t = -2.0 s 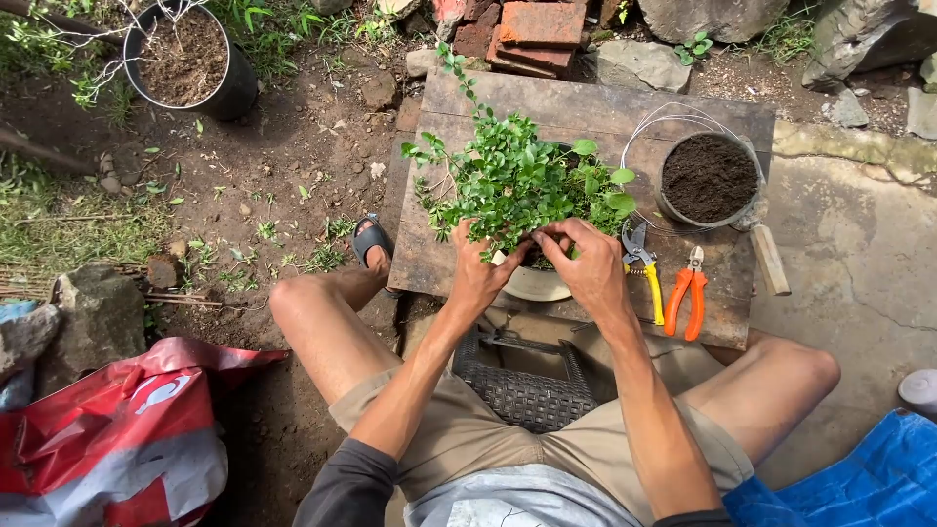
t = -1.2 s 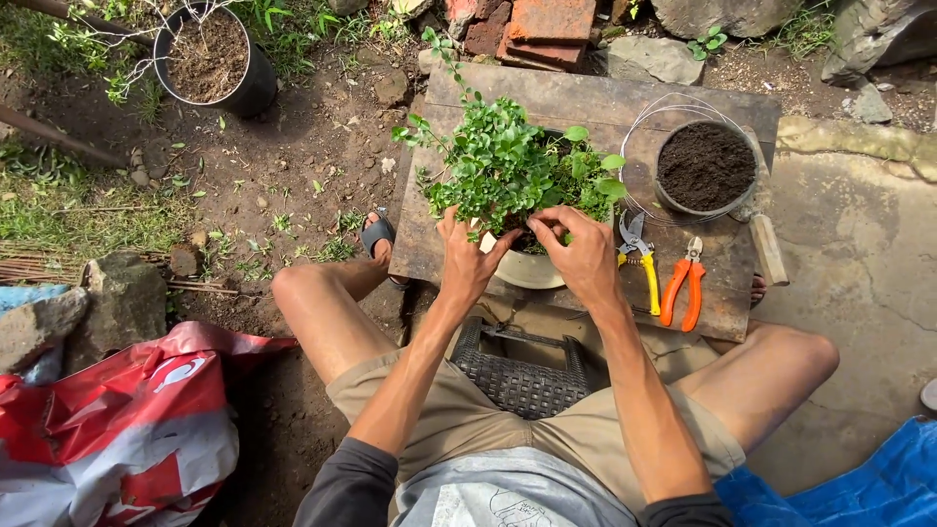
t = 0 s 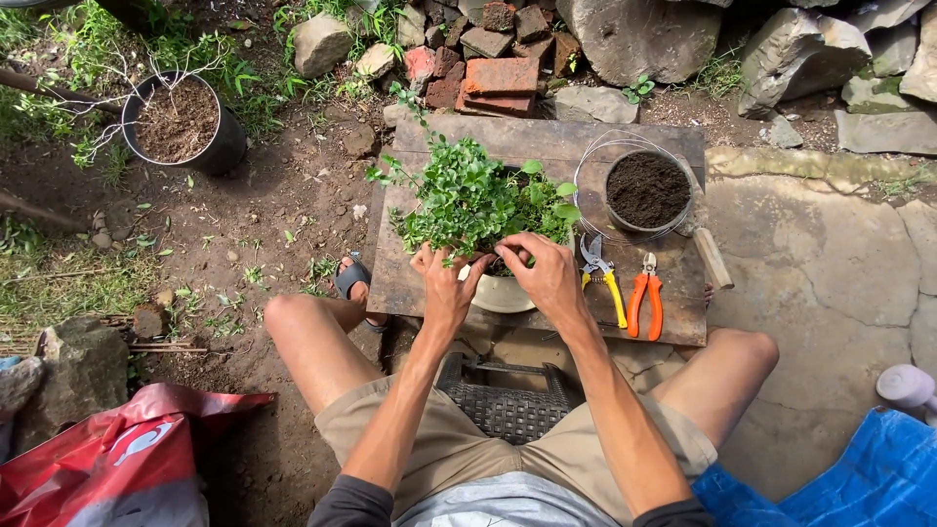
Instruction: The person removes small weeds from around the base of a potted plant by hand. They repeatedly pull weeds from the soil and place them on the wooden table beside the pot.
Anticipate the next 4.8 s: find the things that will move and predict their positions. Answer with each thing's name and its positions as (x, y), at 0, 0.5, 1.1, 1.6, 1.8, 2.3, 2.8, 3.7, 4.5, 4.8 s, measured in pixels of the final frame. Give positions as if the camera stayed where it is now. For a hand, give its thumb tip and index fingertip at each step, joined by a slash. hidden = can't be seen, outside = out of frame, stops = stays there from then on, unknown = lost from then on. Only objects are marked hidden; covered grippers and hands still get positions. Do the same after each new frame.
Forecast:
small weed sprig: hidden hidden hidden hidden hidden hidden hidden hidden (579, 217) (621, 230)
left hand: (486, 261)/(476, 264) (475, 264)/(477, 260) (473, 285)/(484, 275) (472, 281)/(489, 273) (447, 287)/(482, 278) (462, 266)/(477, 264) (465, 272)/(490, 253) (496, 276)/(493, 276) (484, 278)/(483, 270) (484, 277)/(485, 273)
right hand: (501, 252)/(502, 248) (503, 258)/(501, 254) (510, 256)/(509, 252) (503, 272)/(503, 269) (499, 282)/(499, 282) (497, 274)/(497, 272) (503, 263)/(504, 260) (505, 264)/(505, 262) (592, 220)/(590, 213) (629, 236)/(629, 229)

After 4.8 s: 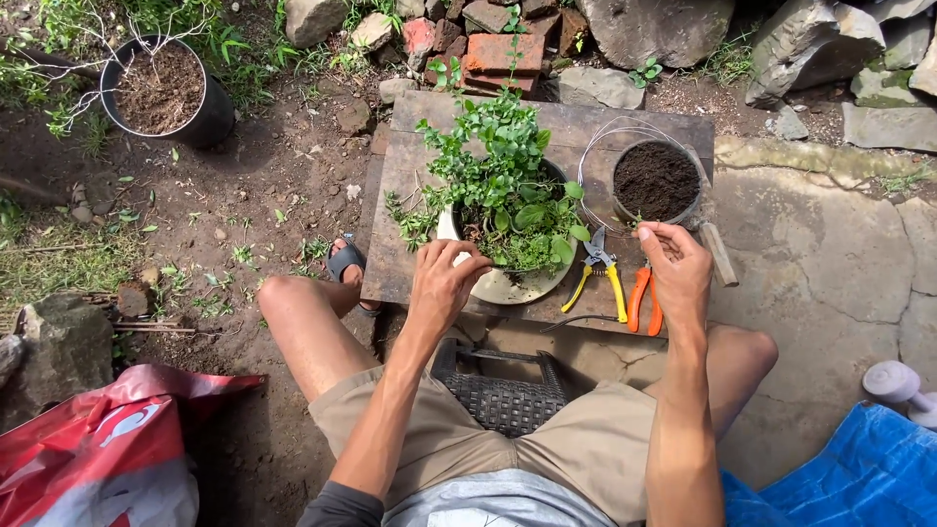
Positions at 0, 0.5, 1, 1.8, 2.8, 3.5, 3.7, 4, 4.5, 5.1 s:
left hand: (488, 269)/(489, 264) (489, 267)/(488, 265) (497, 260)/(493, 251) (481, 246)/(482, 243) (478, 245)/(475, 243) (475, 242)/(475, 238) (466, 238)/(463, 234) stops
right hand: (641, 231)/(641, 223) (559, 266)/(562, 257) (594, 241)/(591, 233) (513, 248)/(509, 244) stops

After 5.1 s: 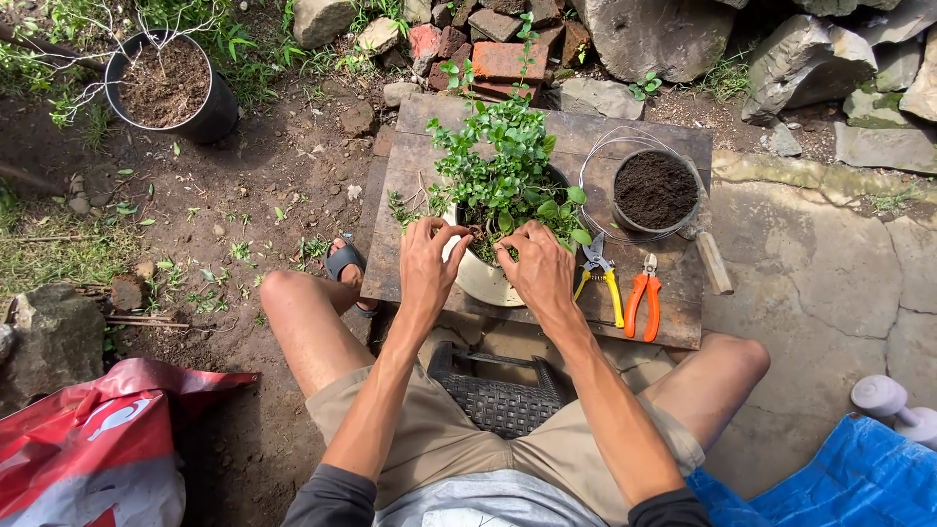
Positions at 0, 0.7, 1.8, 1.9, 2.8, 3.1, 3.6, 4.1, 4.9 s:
left hand: (469, 239)/(464, 237) (468, 238)/(464, 237) (468, 239)/(463, 238) (466, 239)/(462, 237) (489, 241)/(485, 237) (495, 259)/(483, 247) (486, 248)/(479, 245) (493, 245)/(487, 244) (467, 243)/(465, 237)
right hand: (507, 249)/(505, 250) (500, 248)/(506, 247) (499, 248)/(502, 248) (500, 242)/(501, 242) (514, 238)/(515, 235) (599, 248)/(593, 244) (561, 279)/(555, 263) (522, 258)/(522, 254) (481, 249)/(479, 242)

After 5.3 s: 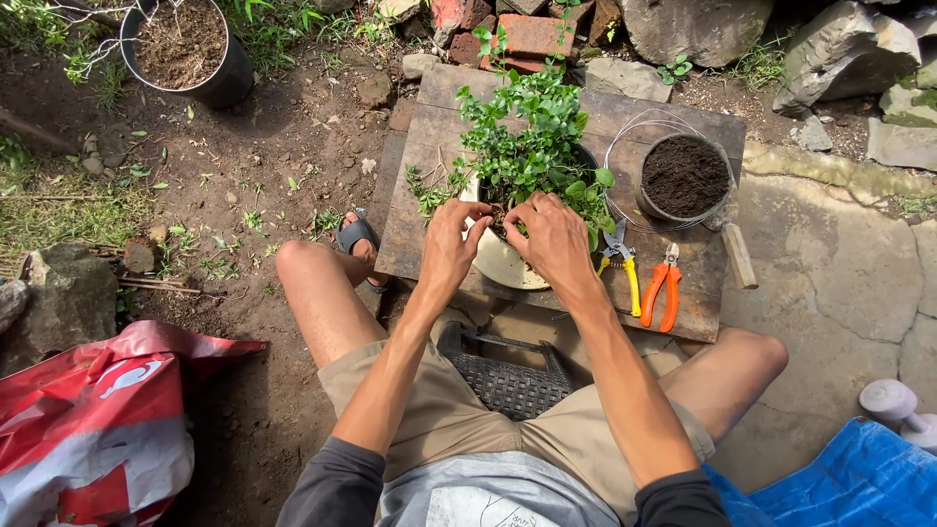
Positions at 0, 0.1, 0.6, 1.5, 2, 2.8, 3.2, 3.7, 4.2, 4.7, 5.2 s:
left hand: (489, 221)/(488, 214) (490, 220)/(488, 214) (506, 230)/(497, 223) (515, 232)/(505, 234) (518, 233)/(507, 234) (523, 235)/(517, 233) (519, 233)/(512, 233) stops
right hand: (507, 222)/(514, 227) (513, 218)/(521, 225) (530, 223)/(531, 223) (533, 238)/(537, 237) (537, 231)/(536, 232) (535, 243)/(535, 227) (548, 236)/(554, 227) (580, 266)/(586, 261) (570, 274)/(576, 281) (524, 260)/(561, 279) (559, 272)/(570, 289)

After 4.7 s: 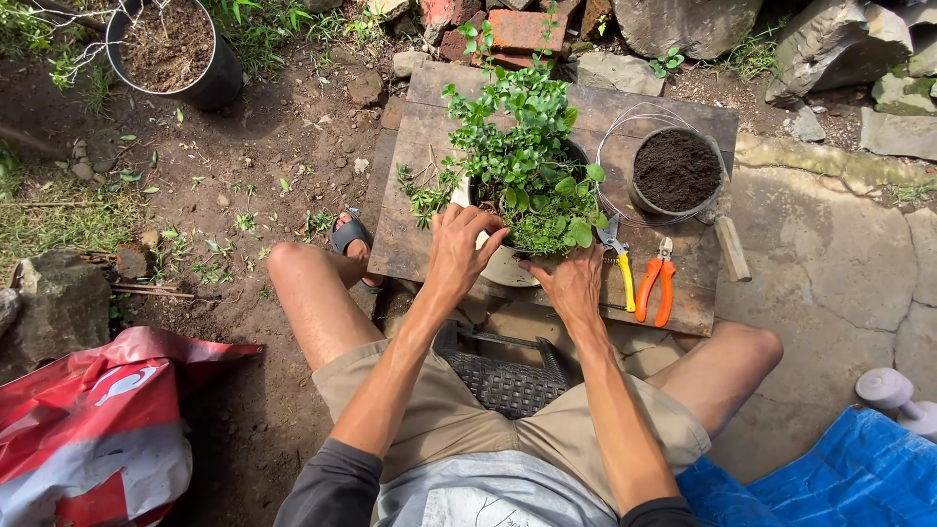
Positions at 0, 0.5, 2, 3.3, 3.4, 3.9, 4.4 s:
right hand: (516, 258)/(554, 276) (553, 268)/(564, 285) (576, 134)/(598, 137) (521, 228)/(520, 222) (525, 226)/(525, 222) (527, 227)/(527, 226) (533, 218)/(536, 220)

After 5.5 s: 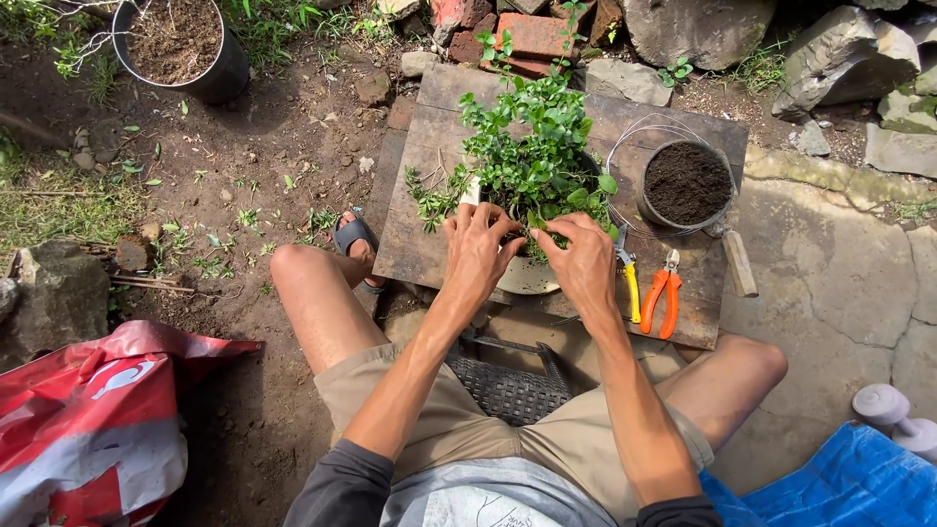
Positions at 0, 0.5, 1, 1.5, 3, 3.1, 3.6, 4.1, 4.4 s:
right hand: (539, 233)/(543, 229) (541, 232)/(552, 231) (544, 222)/(554, 228) (554, 214)/(558, 215) (531, 246)/(534, 235) (529, 246)/(535, 237) (550, 238)/(548, 228) (545, 228)/(543, 219) (546, 227)/(545, 220)

